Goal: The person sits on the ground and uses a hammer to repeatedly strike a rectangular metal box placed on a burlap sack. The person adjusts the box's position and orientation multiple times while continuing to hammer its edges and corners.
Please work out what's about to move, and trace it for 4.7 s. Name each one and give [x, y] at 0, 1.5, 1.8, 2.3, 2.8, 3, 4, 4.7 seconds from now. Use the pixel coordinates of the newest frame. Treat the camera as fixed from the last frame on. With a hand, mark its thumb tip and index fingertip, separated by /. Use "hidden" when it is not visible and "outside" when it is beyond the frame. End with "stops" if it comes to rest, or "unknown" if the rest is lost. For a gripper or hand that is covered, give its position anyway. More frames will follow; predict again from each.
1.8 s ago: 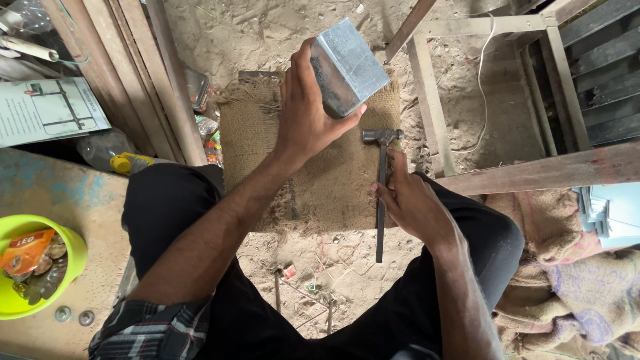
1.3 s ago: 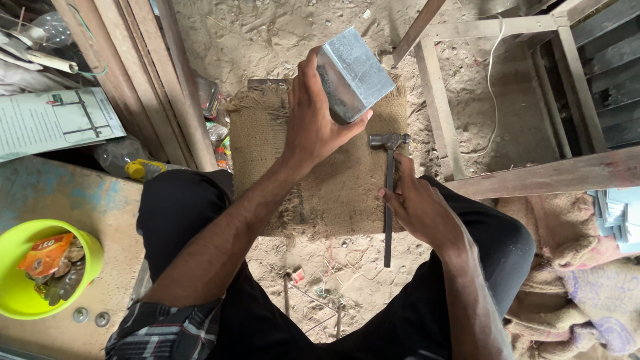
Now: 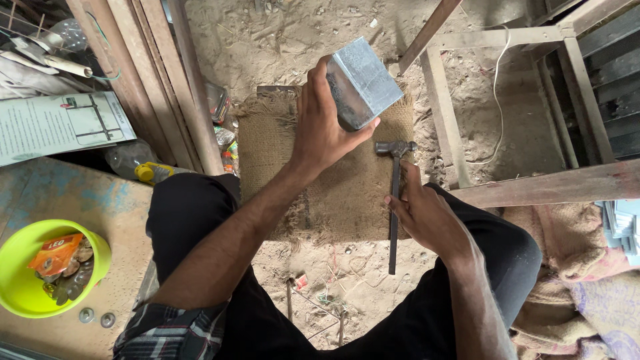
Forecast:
ball-peen hammer with dark handle: [395, 187] [389, 176] [389, 176] [389, 176] [389, 176] [389, 176] [389, 178] [434, 140]
left hand: [378, 124]/[324, 61] [382, 121]/[328, 58] [383, 126]/[325, 61] [387, 126]/[325, 61] [384, 129]/[326, 58] [380, 129]/[319, 56] [386, 131]/[309, 62] [379, 128]/[321, 66]
right hand: [385, 198]/[402, 165] [391, 139]/[438, 92] [383, 130]/[423, 88] [392, 129]/[428, 81] [389, 131]/[426, 86] [387, 131]/[428, 89] [381, 183]/[404, 176] [438, 163]/[444, 126]

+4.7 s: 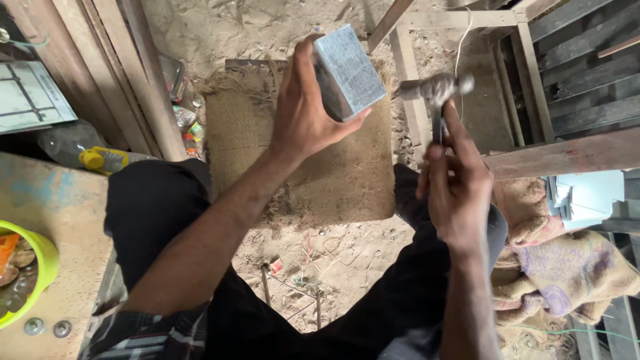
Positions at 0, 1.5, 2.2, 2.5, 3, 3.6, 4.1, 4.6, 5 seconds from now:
ball-peen hammer with dark handle: [438, 130] [536, 120] [452, 109] [407, 154] [413, 143] stops
left hand: [369, 112]/[311, 40] [372, 111]/[318, 44] [366, 109]/[308, 41] [361, 123]/[322, 54] [354, 118]/[346, 97] [344, 123]/[321, 64] [341, 120]/[320, 64] [353, 121]/[327, 63] [358, 121]/[327, 63]
right hand: [433, 151]/[442, 114] [479, 137]/[490, 107] [433, 124]/[454, 91] [392, 158]/[407, 132] [378, 157]/[410, 126] stops

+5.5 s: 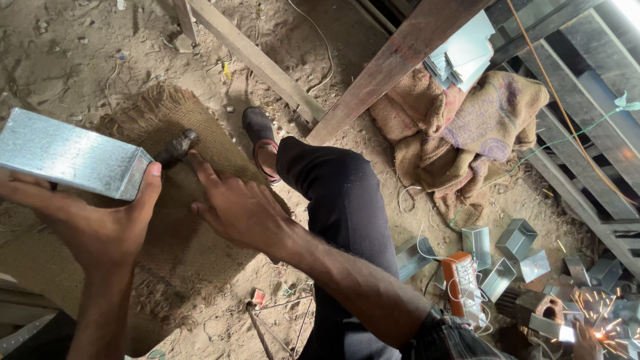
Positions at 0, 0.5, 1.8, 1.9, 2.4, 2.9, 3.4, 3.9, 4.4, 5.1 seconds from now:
rectangular galvanized metal box: [74, 155] [87, 168] [128, 256] [122, 247] [138, 249] [137, 242] [138, 240] [140, 237] [143, 233] [129, 251]
ball-peen hammer with dark handle: [198, 175] [206, 185] [168, 170] [177, 174] [181, 216] [194, 206] [193, 214] [221, 217] [228, 224] [224, 214]
left hand: [149, 180]/outside [154, 174]/[15, 159] [189, 233]/[134, 211] [187, 229]/[143, 217] [193, 231]/[141, 210] [188, 228]/[137, 213] [188, 229]/[136, 207] [188, 226]/[141, 207] [187, 224]/[140, 202] [173, 239]/[141, 204]
right hand: [194, 208]/[200, 152] [195, 210]/[193, 154] [187, 181]/[151, 156] [195, 184]/[160, 159] [200, 219]/[163, 201] [212, 211]/[173, 190] [215, 226]/[173, 208] [230, 224]/[196, 204] [237, 231]/[206, 205] [230, 223]/[210, 195]

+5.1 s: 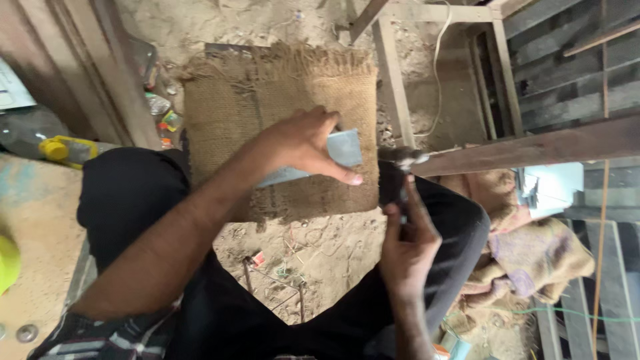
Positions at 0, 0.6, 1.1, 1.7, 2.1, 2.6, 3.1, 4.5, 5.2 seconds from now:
rectangular galvanized metal box: [303, 160] [315, 108] [328, 30] [339, 47] [295, 124] [302, 123] [302, 121] [305, 120] [312, 129]
ball-peen hammer with dark handle: [400, 195] [387, 159] [383, 163] [384, 164] [404, 149] [415, 139] [424, 138] [456, 191] [401, 145]
left hand: [350, 181]/[333, 137] [327, 152]/[324, 60] [349, 102]/outside [346, 116]/outside [325, 107]/[316, 82] [324, 103]/[313, 73] [321, 101]/[309, 70] [315, 89]/[310, 63] [340, 129]/[307, 67]
right hand: [392, 204]/[409, 176] [382, 166]/[395, 140] [377, 171]/[390, 146] [378, 172]/[391, 146] [401, 164]/[417, 136] [400, 142]/[423, 116] [408, 138]/[418, 117] [443, 198]/[472, 183] [397, 151]/[414, 123]

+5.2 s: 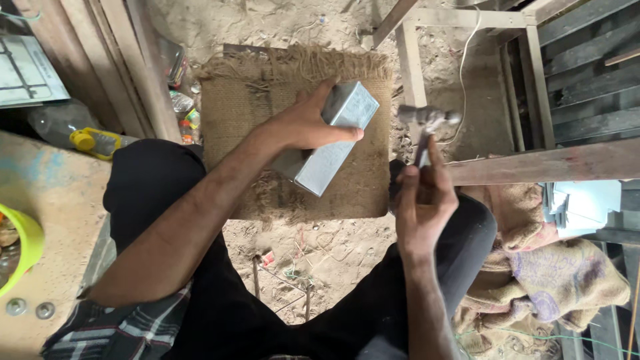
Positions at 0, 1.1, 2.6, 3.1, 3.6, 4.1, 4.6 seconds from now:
rectangular galvanized metal box: [330, 138] [364, 66] [323, 146] [327, 154] [328, 156] [320, 141] [321, 151]
ball-peen hammer with dark handle: [420, 158] [384, 172] [434, 164] [408, 173] [417, 170] [387, 183] [416, 181]
left hand: [358, 139]/[329, 77] [379, 128]/[330, 9] [349, 115]/[346, 91] [350, 126]/[343, 98] [360, 135]/[351, 101] [343, 114]/[347, 94] [351, 149]/[337, 102]
right hand: [415, 165]/[435, 136] [377, 183]/[388, 156] [419, 172]/[435, 145] [405, 184]/[420, 155] [411, 183]/[431, 155] [396, 193]/[405, 168] [409, 193]/[427, 168]

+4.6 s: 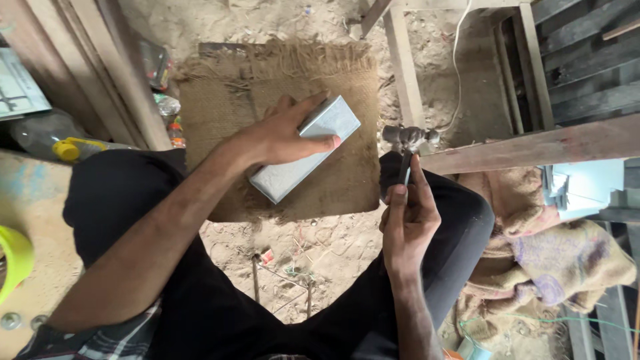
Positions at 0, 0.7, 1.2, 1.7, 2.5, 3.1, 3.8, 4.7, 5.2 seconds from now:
rectangular galvanized metal box: [304, 148] [293, 145] [319, 74] [324, 58] [325, 68] [328, 66] [306, 84] [312, 129] [316, 133]
ball-peen hammer with dark handle: [404, 174] [401, 173] [397, 176] [392, 165] [383, 157] [508, 168] [439, 155] [403, 176] [419, 178]
left hand: [334, 144]/[319, 95] [323, 157]/[322, 93] [338, 118]/[299, 10] [347, 106]/[281, 18] [346, 108]/[290, 26] [345, 112]/[289, 28] [330, 126]/[338, 72] [329, 137]/[317, 108] [327, 142]/[321, 111]
right hand: [396, 187]/[414, 160] [395, 187]/[413, 159] [393, 190]/[411, 161] [394, 181]/[399, 148] [390, 173]/[384, 145] [481, 183]/[531, 157] [427, 169]/[457, 141] [400, 181]/[403, 164] [430, 193]/[434, 176]

